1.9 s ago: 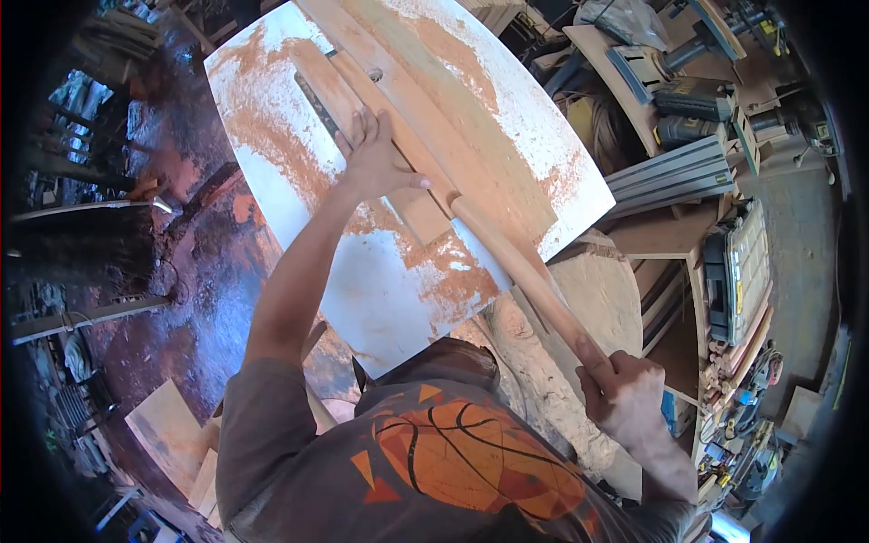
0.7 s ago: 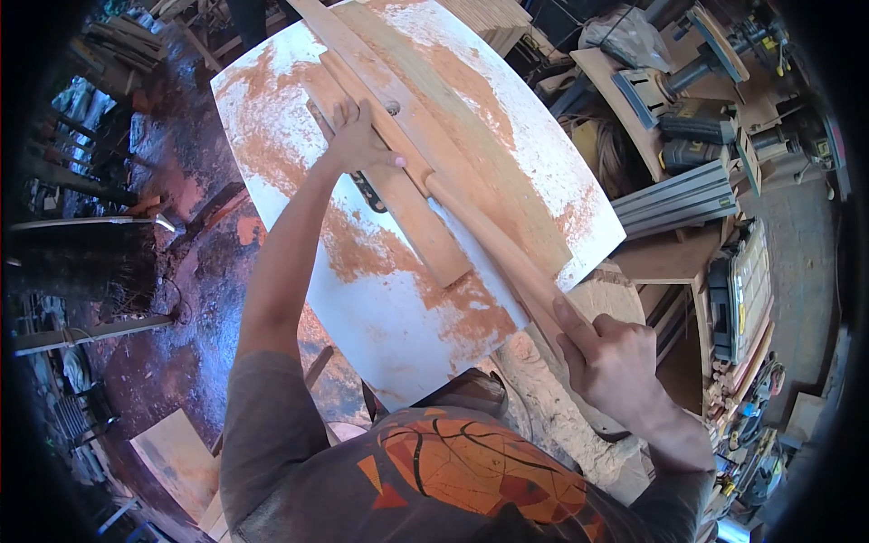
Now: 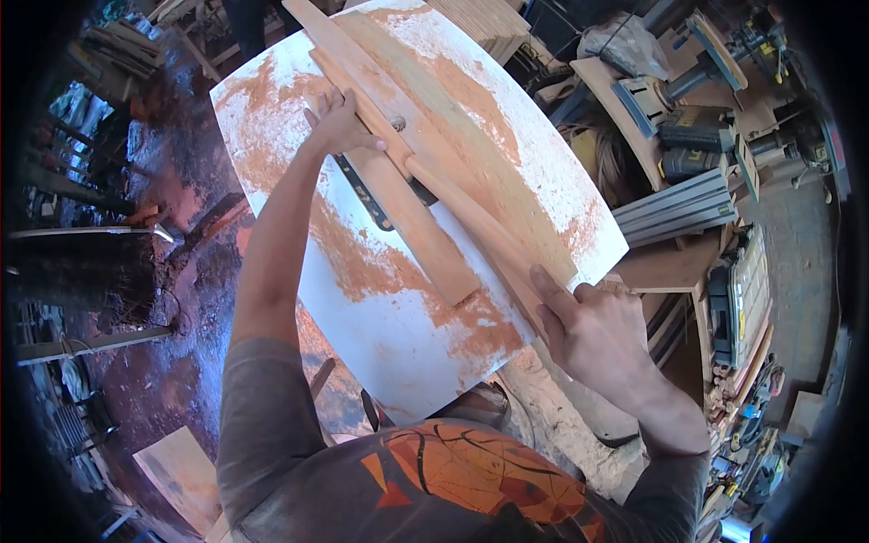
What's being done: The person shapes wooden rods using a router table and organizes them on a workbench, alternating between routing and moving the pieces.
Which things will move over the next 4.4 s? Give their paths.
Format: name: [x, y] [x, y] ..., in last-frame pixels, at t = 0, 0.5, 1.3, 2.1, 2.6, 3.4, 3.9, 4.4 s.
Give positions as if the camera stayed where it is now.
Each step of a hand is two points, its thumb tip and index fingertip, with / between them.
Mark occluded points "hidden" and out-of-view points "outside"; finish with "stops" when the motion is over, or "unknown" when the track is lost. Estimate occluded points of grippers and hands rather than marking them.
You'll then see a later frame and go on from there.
wooden push stick: [489, 228] [463, 197] [383, 109] [619, 167] [572, 262] [614, 414] [608, 432] [602, 448]
rounded wooden rod: [364, 111] [343, 85] [308, 53] [273, 46] [239, 150] [519, 320] [522, 335] [541, 368]
left hand: [382, 152]/[344, 90] [369, 133]/[333, 76] [339, 77]/[315, 52] [289, 62]/[275, 53] [259, 139]/[260, 144] [532, 313]/[541, 318] [549, 368]/[510, 326] [543, 364]/[510, 312]
right hand: [550, 311]/[544, 274] [522, 283]/[515, 243] [430, 164]/[427, 144] [646, 309]/[666, 277] [603, 382]/[622, 352] [608, 477]/[620, 458] [606, 486]/[620, 471] [617, 491]/[628, 476]

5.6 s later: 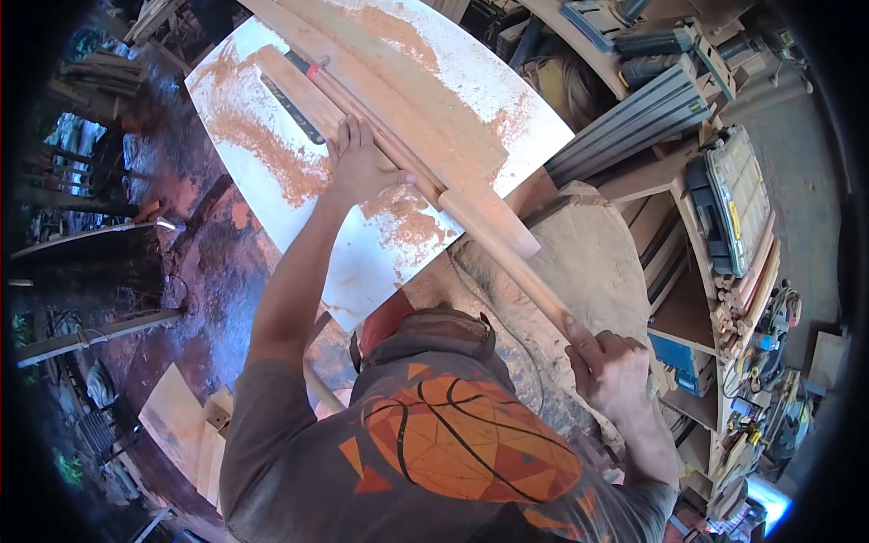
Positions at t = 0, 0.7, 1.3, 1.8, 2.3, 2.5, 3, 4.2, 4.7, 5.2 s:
wooden push stick: [513, 266] [474, 215] [435, 170] [398, 132] [367, 105] [356, 96] [333, 78] outside [432, 31] [665, 266]
rounded wooden rod: [380, 136] [353, 105] [325, 79] [297, 59] [280, 44] [282, 45] [256, 32] [227, 35] [169, 81] [419, 180]
right hand: [574, 353]/[571, 315] [548, 315]/[535, 265] [507, 258]/[490, 210] [467, 207]/[448, 164] [428, 165]/[411, 129] [413, 150]/[399, 118] [385, 122]/[372, 94] [380, 24]/outside [483, 133]/[511, 102] [637, 373]/[660, 350]

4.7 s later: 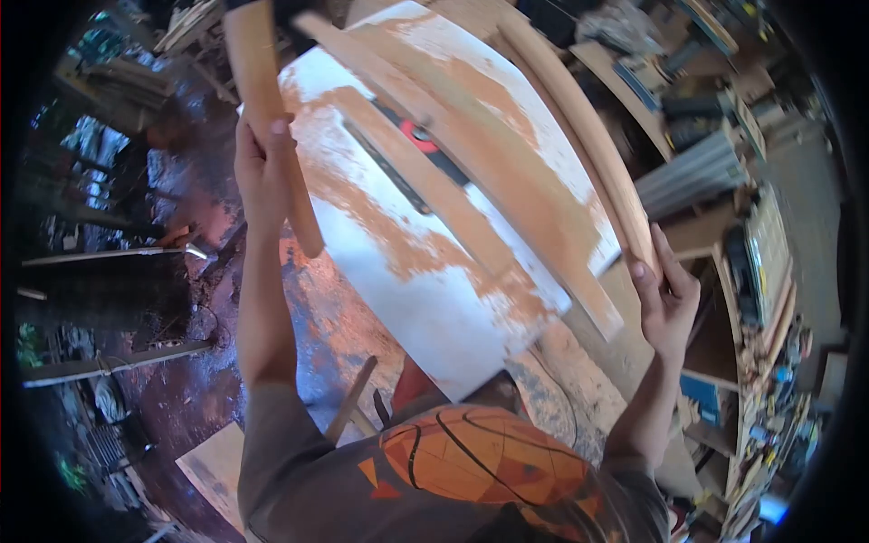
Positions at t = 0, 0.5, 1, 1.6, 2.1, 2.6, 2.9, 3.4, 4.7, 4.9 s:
wooden push stick: [597, 147] [720, 340] [637, 387] [635, 372] [621, 342] [608, 318] [600, 303] [581, 276] [519, 200] [507, 187]
rounded wooden rod: [272, 125] [536, 266] [553, 285] [539, 267] [516, 228] [500, 201] [491, 190] [474, 171] [405, 118] [395, 111]
left hand: [290, 121]/[285, 109] [542, 297]/[559, 287] [558, 306]/[515, 243] unknown
right hand: [642, 264]/[657, 233] [695, 419]/[710, 400] [663, 443]/[672, 425] [670, 426]/[673, 407] [662, 404]/[664, 379] [659, 389]/[658, 361] [655, 375]/[653, 346] [642, 352]/[637, 318] [592, 268]/[581, 235] [580, 254]/[569, 220]

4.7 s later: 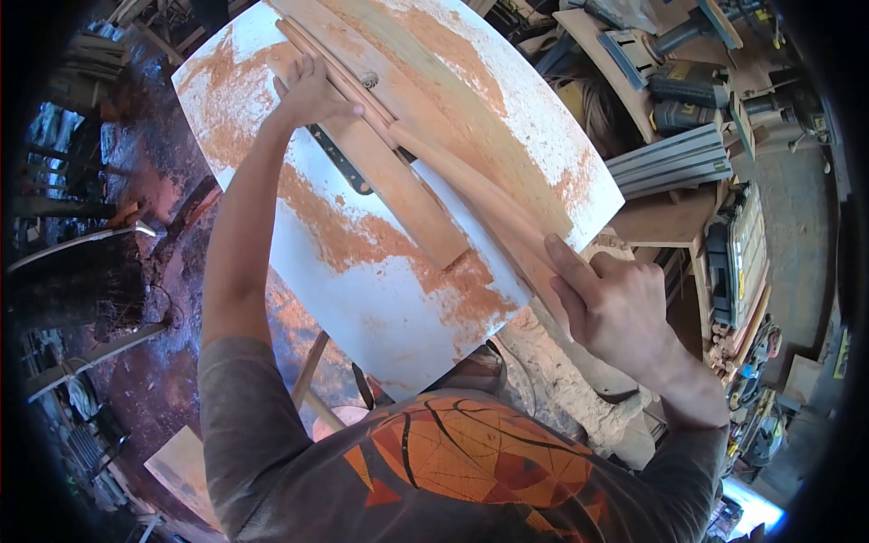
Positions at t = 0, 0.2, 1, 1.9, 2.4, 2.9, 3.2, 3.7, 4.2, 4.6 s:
wooden push stick: [478, 190] [462, 172] [401, 114] [605, 115] [693, 253] [677, 415] [657, 444] [689, 388] [458, 477] [370, 507]
rounded wooden rod: [337, 79] [326, 70] [291, 42] [246, 17] [172, 33] [740, 356] [760, 332] hidden hidden hidden
left hand: [360, 117]/[314, 56] [350, 106]/[307, 49] [321, 72]/[286, 25] [260, 15]/[253, 29] [220, 148]/[210, 105] [713, 379]/[732, 351] [742, 350]/[750, 330] [615, 425]/[632, 407] outside outside/[280, 537]
right hand: [567, 285]/[557, 243] [554, 267]/[543, 223] [486, 182]/[471, 141] [643, 242]/[663, 211] [670, 352]/[682, 329] [642, 455]/[653, 450] [628, 475]/[633, 472] [637, 437]/[651, 424] [529, 489]/[535, 474] [457, 516]/[449, 512]

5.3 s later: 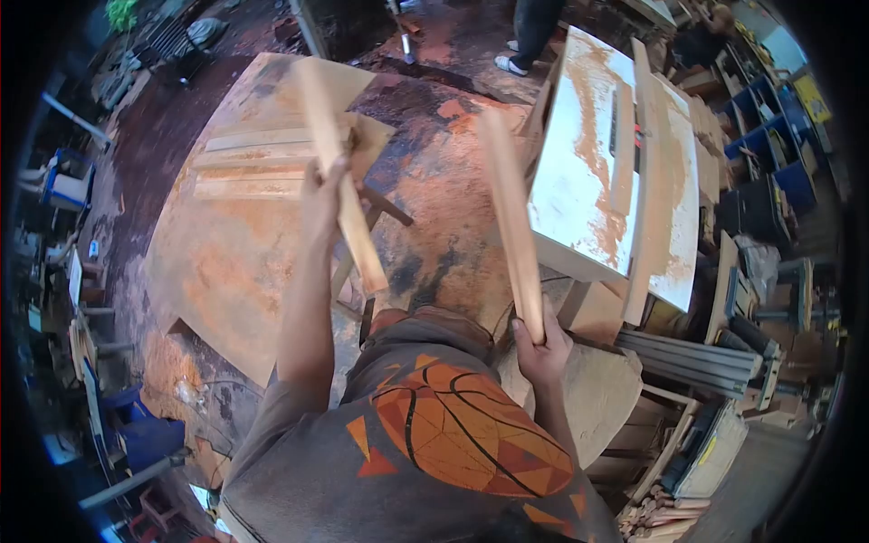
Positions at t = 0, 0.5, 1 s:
wooden push stick: [516, 228] [536, 234] [493, 209]
square-edged wooden rod: [339, 179] [467, 211] [434, 182]
left hand: [343, 158]/[344, 161] [484, 212]/[481, 198] [433, 165]/[463, 164]
right hand: [520, 322]/[547, 295] [546, 326]/[568, 297] [511, 299]/[529, 264]

